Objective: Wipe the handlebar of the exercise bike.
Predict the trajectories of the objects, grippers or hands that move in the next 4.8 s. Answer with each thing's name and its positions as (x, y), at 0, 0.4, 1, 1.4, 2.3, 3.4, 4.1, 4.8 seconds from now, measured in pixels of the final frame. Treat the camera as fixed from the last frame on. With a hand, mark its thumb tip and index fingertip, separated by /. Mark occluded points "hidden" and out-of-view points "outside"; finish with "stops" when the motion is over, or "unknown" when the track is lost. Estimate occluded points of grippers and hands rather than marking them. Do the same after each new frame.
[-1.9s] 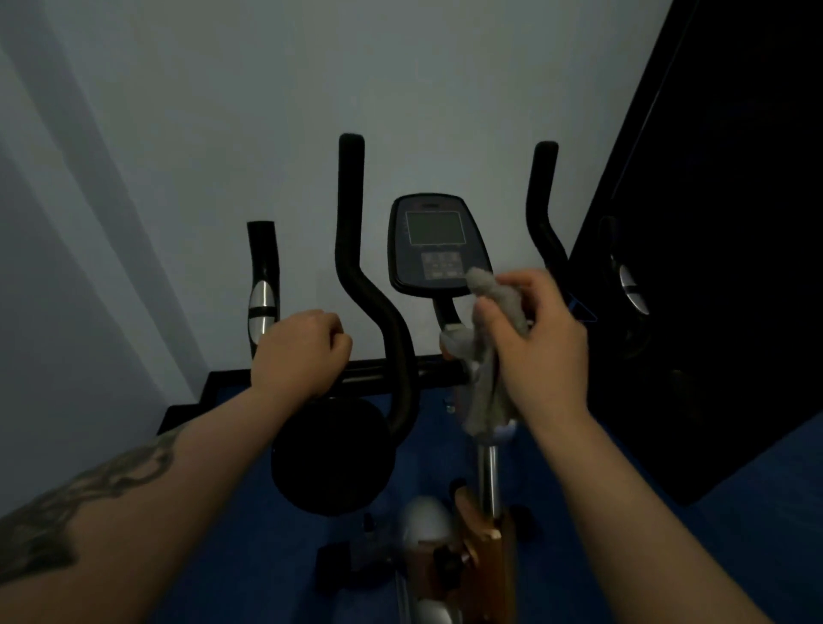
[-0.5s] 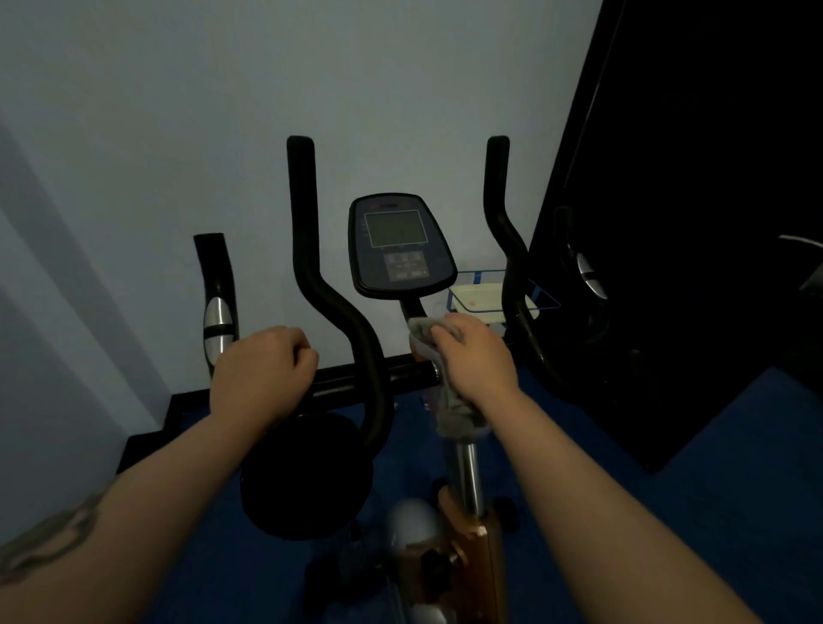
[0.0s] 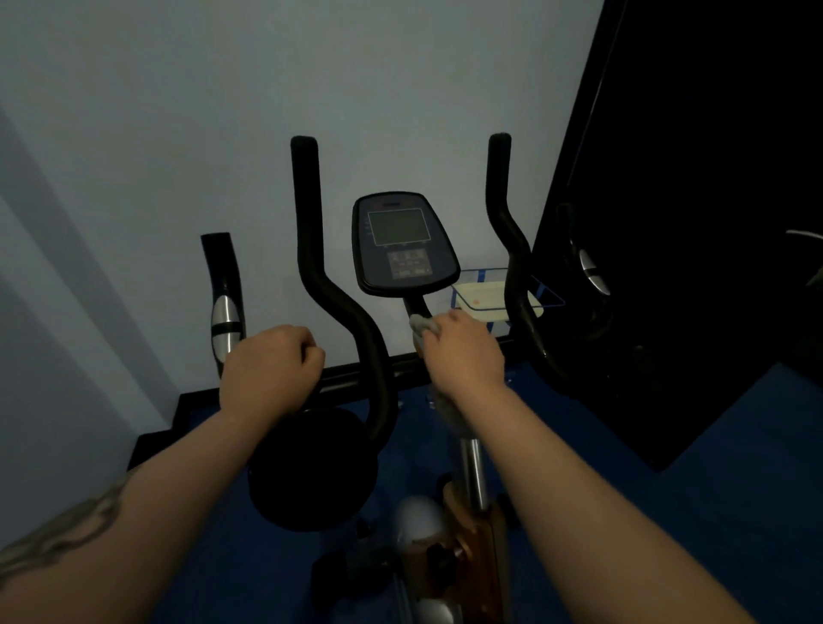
grey cleaning cloth: (435, 360) (441, 370) (414, 338) (411, 339) (411, 339) (426, 366) (438, 374) (419, 357)
left hand: (309, 339)/(310, 352) (309, 338)/(310, 351) (308, 340)/(310, 353) (310, 341)/(311, 352) (310, 341)/(311, 353) (308, 342)/(309, 353) (314, 342)/(306, 367) (311, 341)/(303, 368)
right hand: (432, 329)/(432, 332) (418, 318)/(415, 327) (417, 345)/(418, 332) (416, 350)/(417, 341) (414, 345)/(414, 344) (428, 322)/(424, 325) (439, 336)/(424, 327) (425, 334)/(419, 323)

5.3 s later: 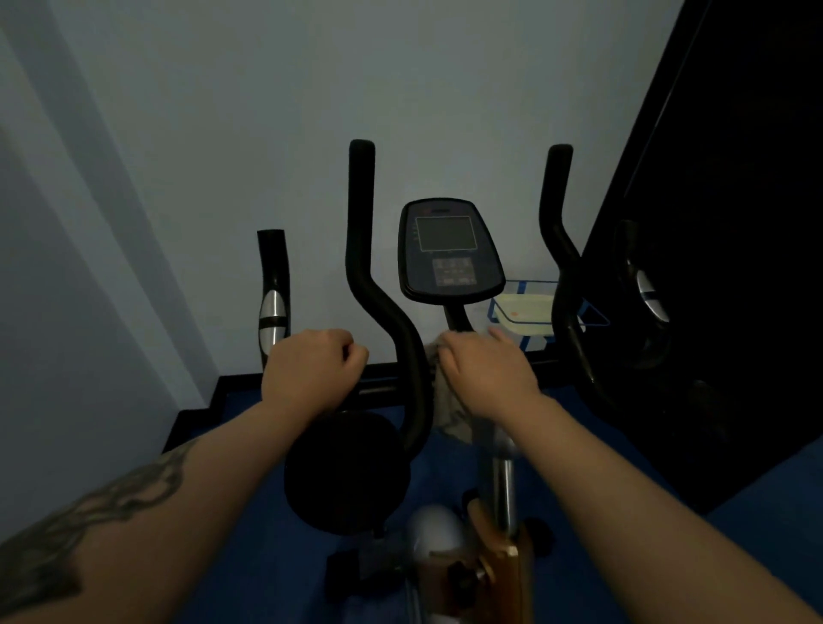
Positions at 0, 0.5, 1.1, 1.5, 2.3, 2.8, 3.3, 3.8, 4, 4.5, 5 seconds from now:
grey cleaning cloth: (449, 392) (454, 361) (476, 372) (470, 391) (461, 372) (464, 376) (472, 370) (465, 359) (451, 368) (420, 335) (433, 365)
right hand: (448, 343)/(440, 353) (468, 328)/(466, 349) (488, 400)/(499, 350) (471, 357)/(470, 328) (457, 332)/(459, 325) (478, 337)/(466, 345) (480, 366)/(484, 339) (441, 375)/(431, 368) (449, 368)/(439, 370) (430, 345)/(430, 310) (442, 352)/(428, 324)

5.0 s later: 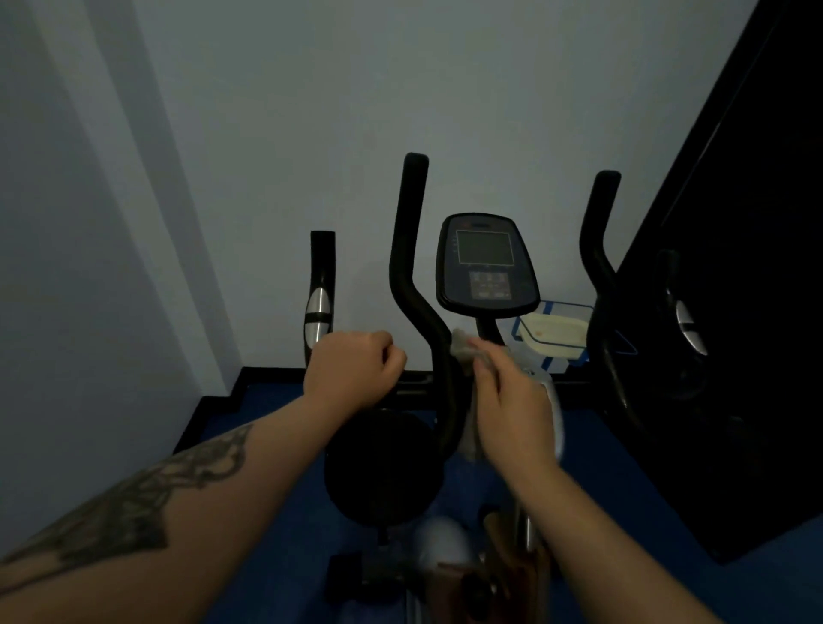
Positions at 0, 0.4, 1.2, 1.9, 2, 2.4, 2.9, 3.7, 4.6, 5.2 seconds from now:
grey cleaning cloth: (468, 373) (437, 326) (369, 391) (334, 409) (333, 412) (321, 376) (311, 287) (331, 397) (420, 304) (429, 333)
left hand: (390, 341)/(377, 364) (328, 326)/(337, 285) (331, 325)/(344, 296) (319, 327)/(329, 294) (313, 325)/(323, 292) (304, 293)/(313, 275) (292, 296)/(306, 278) (297, 290)/(306, 274) (370, 339)/(373, 347) (369, 336)/(365, 348)
right hand: (479, 361)/(467, 333) (379, 368)/(373, 360) (362, 397)/(358, 370) (318, 370)/(331, 389) (312, 362)/(324, 384) (320, 310)/(312, 324) (319, 243)/(340, 228) (303, 343)/(318, 344) (406, 312)/(433, 277) (417, 335)/(439, 324)

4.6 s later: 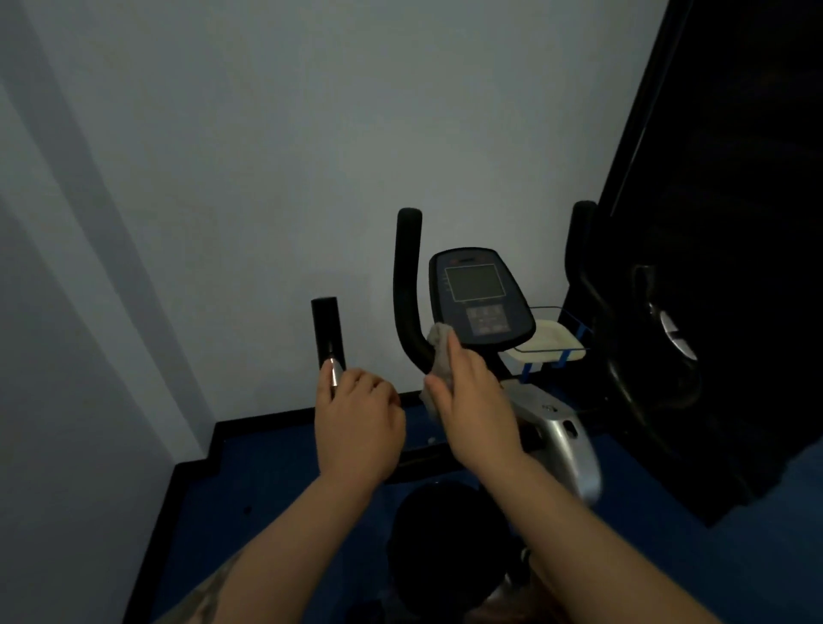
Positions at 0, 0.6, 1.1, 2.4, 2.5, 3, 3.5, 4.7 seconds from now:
grey cleaning cloth: (438, 360) (449, 387) (455, 398) (406, 319) (409, 299) (400, 302) (418, 372) (419, 392)
left hand: (390, 402)/(393, 409) (389, 400)/(386, 412) (374, 366)/(377, 367) (341, 342)/(303, 313) stops
right hand: (427, 372)/(445, 329) (440, 392)/(456, 373) (451, 401)/(461, 355) (401, 286)/(414, 299) (405, 255)/(416, 259) (387, 255)/(420, 235) (393, 312)/(410, 304) (395, 341)/(424, 353)

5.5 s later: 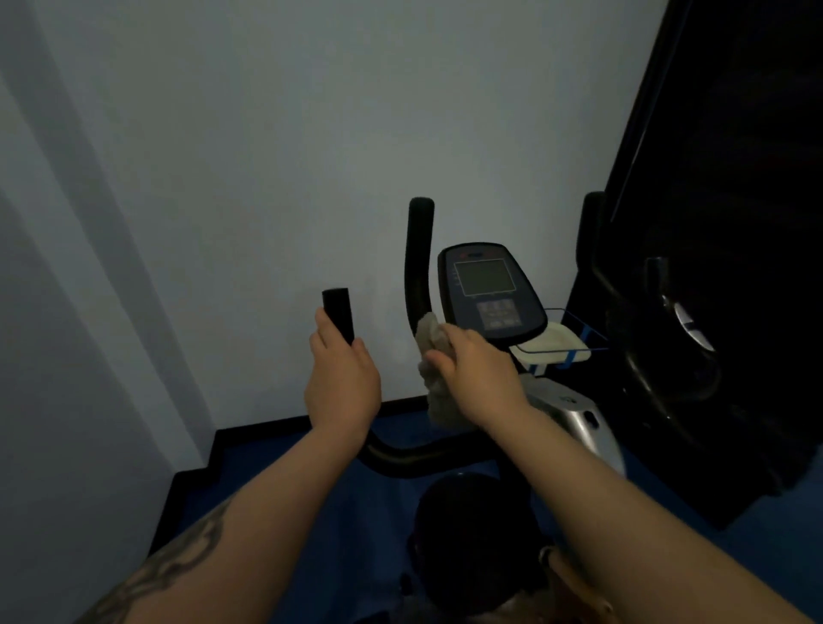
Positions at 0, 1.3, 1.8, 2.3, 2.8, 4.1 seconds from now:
grey cleaning cloth: (436, 371) (494, 440) (420, 445) (388, 483) (399, 472) (331, 369)
left hand: (354, 336)/(318, 305) (358, 360)/(332, 335) (358, 360)/(326, 334) (357, 361)/(327, 332) (361, 366)/(325, 330) (297, 409)/(327, 413)
right hand: (430, 348)/(437, 335) (515, 394)/(500, 376) (420, 406)/(407, 389) (375, 443)/(393, 460) (396, 480)/(397, 462) (328, 316)/(323, 328)

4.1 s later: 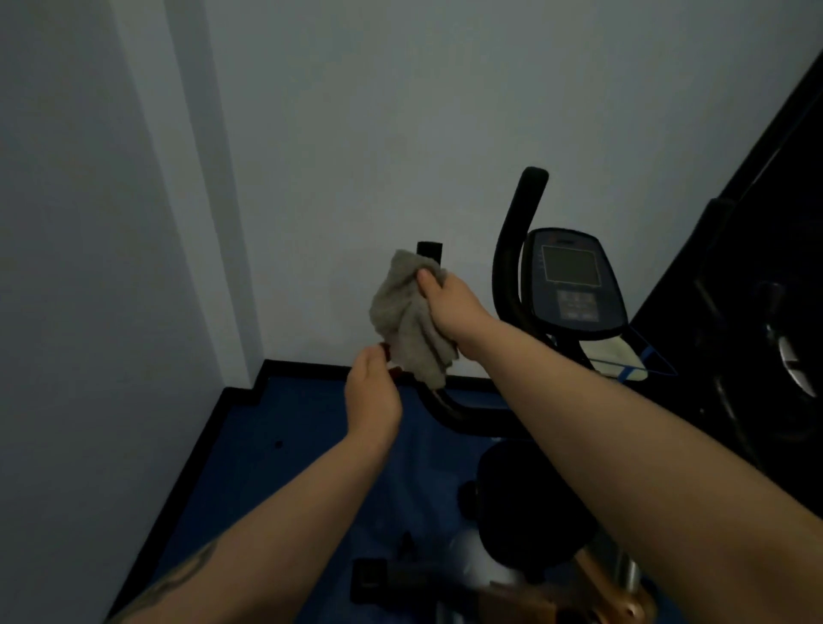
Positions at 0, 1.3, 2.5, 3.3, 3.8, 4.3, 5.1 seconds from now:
grey cleaning cloth: (409, 319) (567, 407) (605, 389) (546, 363) (546, 372) (503, 322) (499, 299)
left hand: (374, 347)/(399, 358) (431, 379)/(474, 349) (457, 333)/(470, 337) (457, 334)/(471, 339) (453, 328)/(474, 317) (441, 263)/(414, 247) (442, 262)/(423, 258)
right hand: (418, 267)/(408, 279) (568, 389)/(575, 359) (624, 301)/(606, 275) (537, 368)/(554, 325) (542, 337)/(538, 323) (504, 296)/(518, 300) (504, 255)/(526, 265)

